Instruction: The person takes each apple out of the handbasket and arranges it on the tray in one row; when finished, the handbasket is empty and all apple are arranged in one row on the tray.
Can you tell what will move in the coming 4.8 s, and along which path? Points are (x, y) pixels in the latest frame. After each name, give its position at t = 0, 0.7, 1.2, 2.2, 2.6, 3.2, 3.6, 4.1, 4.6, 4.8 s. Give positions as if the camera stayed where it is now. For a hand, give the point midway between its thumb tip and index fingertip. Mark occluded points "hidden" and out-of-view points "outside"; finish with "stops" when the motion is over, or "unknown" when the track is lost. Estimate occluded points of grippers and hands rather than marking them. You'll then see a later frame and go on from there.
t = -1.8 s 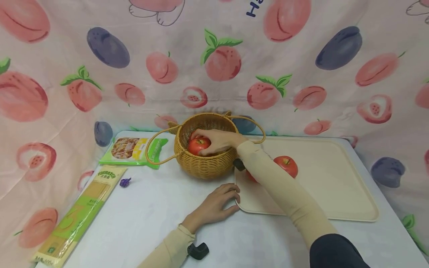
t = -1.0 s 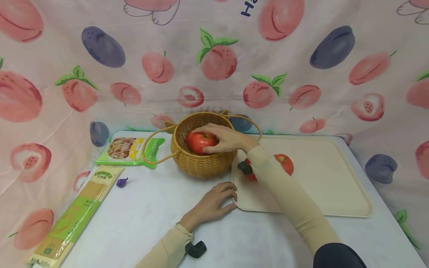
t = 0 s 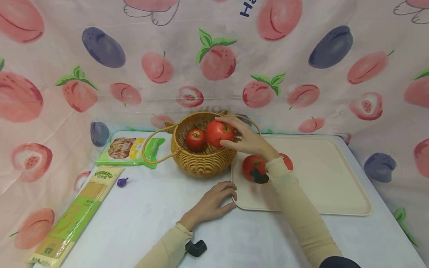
red apple: (219, 134) (236, 133) (250, 140) (274, 153) (286, 155) (300, 155) (306, 158) (307, 163) stops
right hand: (220, 131) (237, 131) (252, 137) (277, 150) (288, 153) (302, 152) (306, 154) (306, 158) stops

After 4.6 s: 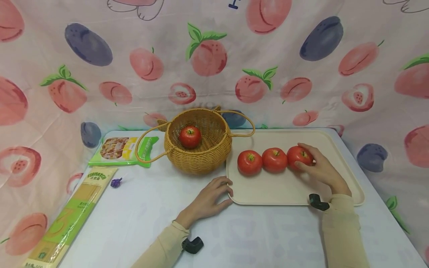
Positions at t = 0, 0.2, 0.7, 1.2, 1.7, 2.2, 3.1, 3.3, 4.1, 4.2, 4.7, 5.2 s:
right hand: (298, 153) (298, 152) (297, 152) (297, 153) (286, 141) (257, 134) (219, 134) (214, 133) (199, 135) (198, 135) (194, 138) (191, 141)

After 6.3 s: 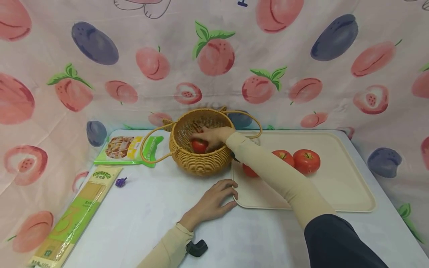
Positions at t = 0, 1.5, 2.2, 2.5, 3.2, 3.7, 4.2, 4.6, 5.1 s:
red apple: (200, 143) (206, 124) (221, 122) (230, 122) (261, 129) (275, 135) (288, 141) (296, 143) (311, 145)
right hand: (198, 145) (203, 122) (221, 120) (231, 120) (261, 127) (277, 132) (288, 139) (296, 140) (311, 142)

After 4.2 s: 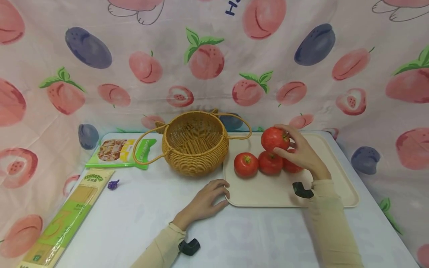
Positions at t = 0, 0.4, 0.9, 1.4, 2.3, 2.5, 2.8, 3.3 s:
red apple: (275, 140) (282, 142) (297, 144) (305, 147) (320, 152) (321, 154) (319, 157) hidden
right hand: (275, 138) (283, 140) (297, 141) (307, 143) (321, 147) (322, 149) (320, 152) unknown

